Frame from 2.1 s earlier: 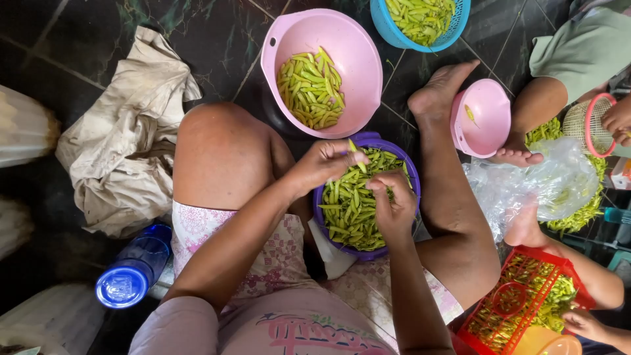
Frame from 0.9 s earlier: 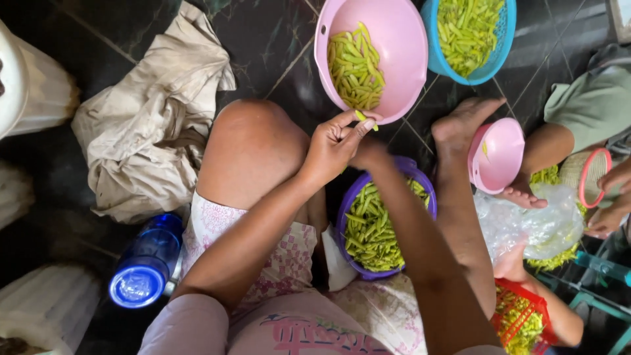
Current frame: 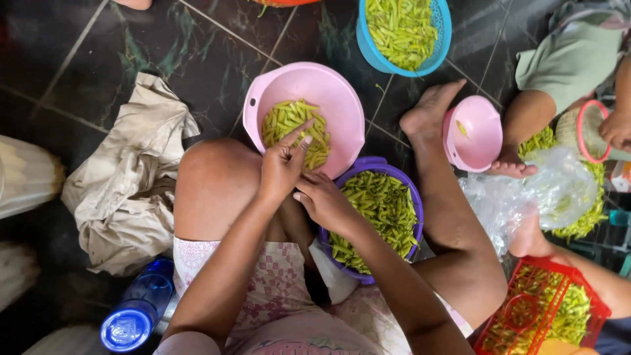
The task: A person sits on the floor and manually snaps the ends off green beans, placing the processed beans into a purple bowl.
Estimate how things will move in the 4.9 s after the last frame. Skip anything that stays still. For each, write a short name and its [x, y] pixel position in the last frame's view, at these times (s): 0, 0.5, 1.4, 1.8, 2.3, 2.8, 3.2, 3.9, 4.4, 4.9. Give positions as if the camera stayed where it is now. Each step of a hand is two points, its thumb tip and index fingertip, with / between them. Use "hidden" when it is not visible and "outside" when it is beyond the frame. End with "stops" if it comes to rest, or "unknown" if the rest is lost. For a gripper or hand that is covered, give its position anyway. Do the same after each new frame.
green bean: hidden hidden [395, 197] [342, 183] [344, 184] hidden hidden hidden hidden hidden
green bean: hidden hidden hidden hidden hidden hidden [358, 189] [354, 195] [338, 162] hidden
left hand: [305, 142]/[308, 124] [313, 157]/[311, 117] [325, 171]/[334, 154] [340, 186]/[342, 182] [344, 178]/[347, 182] [321, 151]/[325, 130] [353, 183]/[361, 167] [349, 188]/[357, 191] [336, 160]/[347, 153] [347, 170]/[349, 143]
right hand: [300, 190]/[288, 173] [394, 191]/[387, 181] [403, 206]/[401, 195] [348, 194]/[347, 188] [363, 210]/[360, 205] [402, 201]/[401, 198] [368, 198]/[362, 190] [361, 204]/[357, 205] [409, 207]/[410, 186] [423, 203]/[428, 199]

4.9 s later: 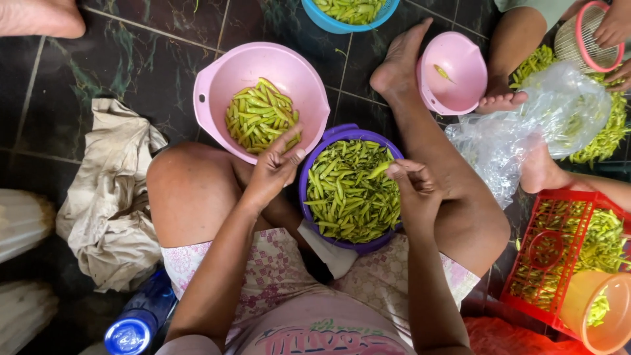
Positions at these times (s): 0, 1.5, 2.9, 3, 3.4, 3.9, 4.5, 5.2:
green bean: [380, 170] [303, 149] hidden hidden hidden hidden hidden hidden
left hand: [302, 153]/[299, 125] [303, 157]/[303, 150] [289, 150]/[297, 144] [287, 148]/[293, 140] [285, 155]/[278, 124] [326, 174]/[329, 166] [318, 169]/[319, 161] [304, 159]/[295, 127]
right hand: [392, 168]/[397, 162] [340, 192]/[341, 185] [359, 170]/[350, 159] [344, 174]/[338, 168] [354, 169]/[351, 163] [340, 166]/[340, 161] [359, 162]/[360, 163] [348, 183]/[344, 173]

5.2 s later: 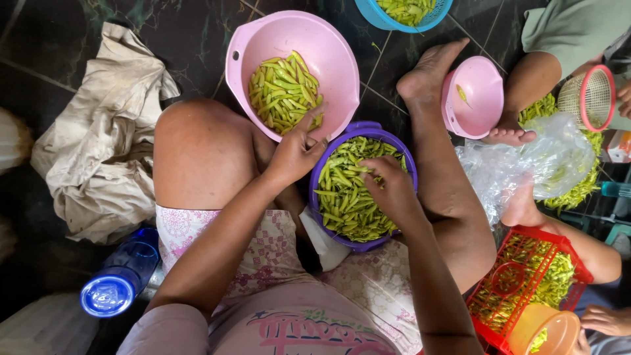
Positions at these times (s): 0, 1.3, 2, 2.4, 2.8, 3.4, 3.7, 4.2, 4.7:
green bean: hidden hidden [345, 161] [347, 149] [349, 151] [337, 136] [328, 132] hidden hidden
green bean: hidden hidden hidden hidden hidden hidden hidden [359, 164] [347, 160]
left hand: [327, 138]/[325, 103] [322, 127]/[328, 115] [325, 140]/[331, 108] [341, 153]/[347, 148] [340, 159]/[347, 151] [328, 145]/[332, 134] [322, 144]/[322, 131] [331, 148]/[328, 119] [344, 163]/[349, 158]
right hand: [363, 173]/[360, 162] [379, 145]/[380, 136] [357, 159]/[356, 155] [353, 154]/[356, 147] [361, 154]/[361, 150] [358, 155]/[353, 147] [351, 162]/[353, 157] [374, 167]/[371, 163] [363, 160]/[362, 158]

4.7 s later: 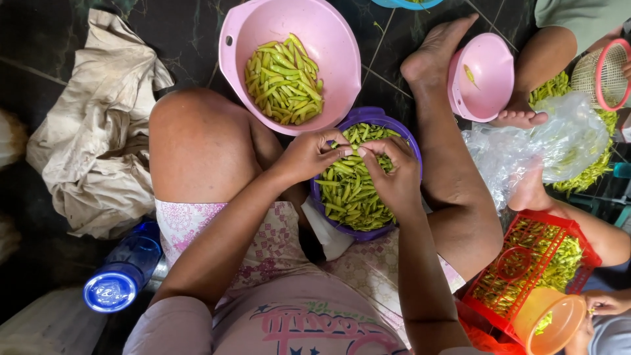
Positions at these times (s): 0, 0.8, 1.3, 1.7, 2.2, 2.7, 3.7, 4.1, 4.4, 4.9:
green bean: [346, 148] [337, 149] [324, 126] hidden hidden hidden hidden hidden hidden hidden
green bean: hidden hidden hidden [375, 142] [346, 134] [343, 135] [309, 110] hidden hidden hidden
green bean: hidden hidden hidden hidden hidden hidden hidden [377, 149] [384, 163] hidden
left hand: [344, 151]/[348, 147] [337, 156]/[343, 148] [317, 137]/[317, 126] [320, 132]/[320, 96] [343, 142]/[348, 128] [340, 133]/[342, 131] [319, 117]/[324, 106] [319, 119]/[326, 114] [318, 122]/[326, 118] [318, 123]/[326, 119]
right hand: [363, 149]/[362, 146] [380, 149]/[374, 143] [349, 154]/[348, 148] [390, 150]/[389, 147] [361, 143]/[357, 146] [373, 151]/[368, 147] [340, 140]/[349, 135] [387, 143]/[386, 141] [398, 152]/[392, 147] [360, 138]/[358, 131]

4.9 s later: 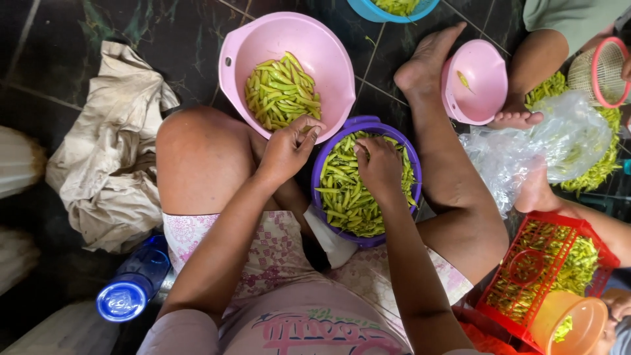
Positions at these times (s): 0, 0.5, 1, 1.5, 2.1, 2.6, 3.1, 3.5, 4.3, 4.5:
green bean: hidden hidden hidden [385, 158] [335, 137] [329, 136] [324, 125] [319, 123] [318, 118] [314, 117]
left hand: [315, 134]/[321, 131] [315, 134]/[321, 129] [314, 137]/[320, 132] [313, 136]/[317, 138] [327, 147]/[334, 138] [328, 147]/[330, 146] [324, 138]/[330, 137] [318, 136]/[322, 134] [315, 129]/[319, 130] [310, 129]/[319, 127]
right hand: [358, 146]/[357, 140] [362, 163]/[350, 152] [358, 167]/[357, 161] [383, 171]/[378, 160] [338, 155]/[334, 149] [341, 150]/[333, 151] [345, 175]/[334, 158] [373, 150]/[366, 140] [370, 143]/[369, 139] [392, 157]/[390, 150]

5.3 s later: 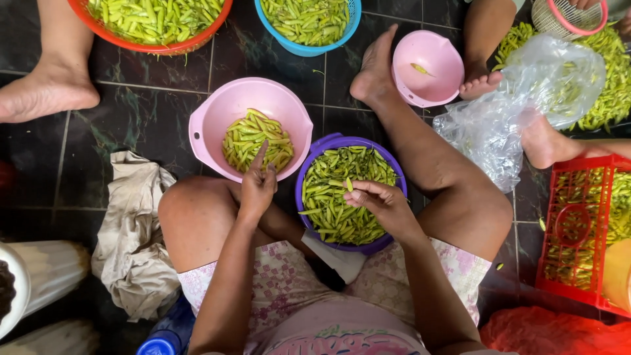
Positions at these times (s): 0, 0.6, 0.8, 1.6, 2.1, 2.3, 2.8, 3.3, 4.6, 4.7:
green bean: [349, 185] [329, 193] [312, 189] [314, 177] [316, 184] [311, 180] [291, 169] [290, 163] hidden hidden
left hand: [270, 169]/[266, 145] [281, 168]/[274, 140] [283, 170]/[274, 141] [305, 185]/[312, 163] [300, 192]/[313, 178] [297, 189]/[306, 178] [289, 178]/[291, 171] [292, 171]/[285, 186] [295, 174]/[288, 149] [298, 174]/[293, 153]
right hand: [356, 194]/[349, 185] [335, 202]/[331, 202] [320, 201]/[318, 199] [322, 182]/[326, 178] [324, 194]/[324, 192] [323, 193]/[319, 187] [386, 173]/[382, 157] [370, 175]/[369, 165] [332, 199]/[327, 194] [331, 197]/[327, 193]

